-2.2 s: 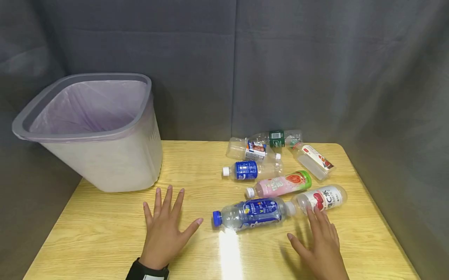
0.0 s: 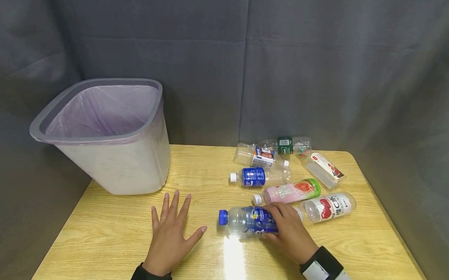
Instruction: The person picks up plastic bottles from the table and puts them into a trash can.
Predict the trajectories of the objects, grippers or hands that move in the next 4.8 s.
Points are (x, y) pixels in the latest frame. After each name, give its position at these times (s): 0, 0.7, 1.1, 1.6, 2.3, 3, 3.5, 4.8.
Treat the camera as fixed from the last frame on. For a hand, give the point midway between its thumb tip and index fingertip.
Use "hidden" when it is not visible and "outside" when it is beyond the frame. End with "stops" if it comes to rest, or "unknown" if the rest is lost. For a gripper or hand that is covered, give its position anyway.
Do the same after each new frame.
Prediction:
blue-capped bottle with blue label: (254, 220) (239, 229) (235, 235) (235, 235) (183, 199) (44, 67) (85, 100) (145, 111)
left hand: (201, 207) (233, 223) (234, 226) (235, 227) (190, 197) (65, 81) (81, 87) (180, 177)
right hand: (261, 215) (244, 228) (241, 232) (242, 233) (262, 225) (288, 220) (288, 218) (318, 195)

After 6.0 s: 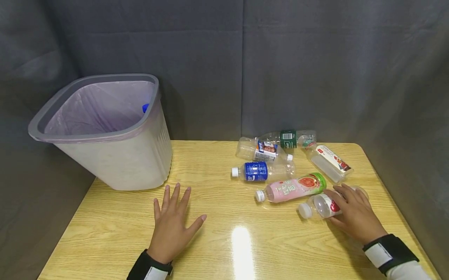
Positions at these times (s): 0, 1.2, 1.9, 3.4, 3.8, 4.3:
bottle with white cherry label: (333, 204) (311, 211) (253, 241) (184, 182) (81, 87) (64, 68)
left hand: (201, 198) (208, 198) (246, 234) (182, 185) (93, 106) (73, 81)
right hand: (322, 203) (304, 208) (259, 230) (279, 217) (287, 219) (291, 220)

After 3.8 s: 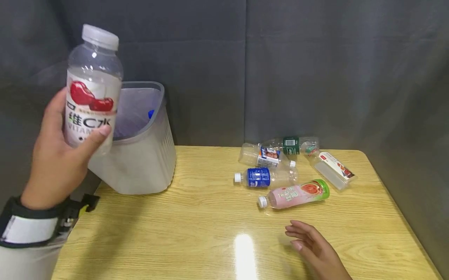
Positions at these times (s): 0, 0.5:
bottle with white cherry label: (93, 95) (77, 77)
left hand: (103, 112) (84, 88)

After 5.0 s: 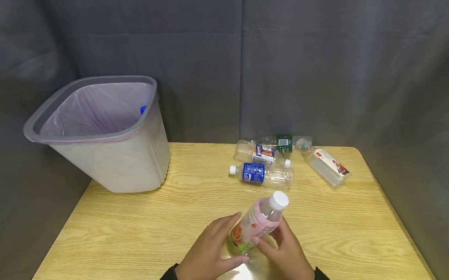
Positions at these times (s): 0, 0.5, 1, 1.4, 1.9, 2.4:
bottle with pink and green label: (256, 225) (251, 232) (251, 231) (244, 217) (145, 116) (87, 64)
left hand: (245, 228) (243, 229) (244, 226) (235, 214) (150, 130) (93, 79)
right hand: (256, 215) (249, 226) (248, 226) (251, 220) (267, 219) (289, 218)

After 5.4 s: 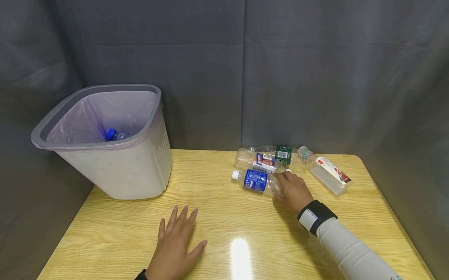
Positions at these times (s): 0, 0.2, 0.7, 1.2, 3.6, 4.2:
Pocari Sweat bottle with white cap: (264, 182) (263, 183) (259, 185) (240, 213) (39, 90) (68, 115)
left hand: (204, 221) (203, 221) (204, 214) (227, 214) (44, 86) (39, 83)
right hand: (271, 182) (271, 183) (267, 189) (246, 219) (269, 225) (267, 228)

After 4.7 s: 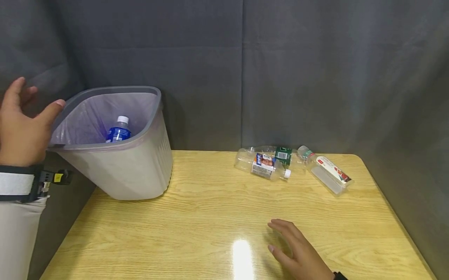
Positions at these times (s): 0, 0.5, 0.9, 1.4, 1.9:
left hand: (53, 92) (76, 107) (124, 162) (208, 214) (219, 221)
right hand: (267, 229) (268, 224) (266, 209) (264, 174) (259, 162)

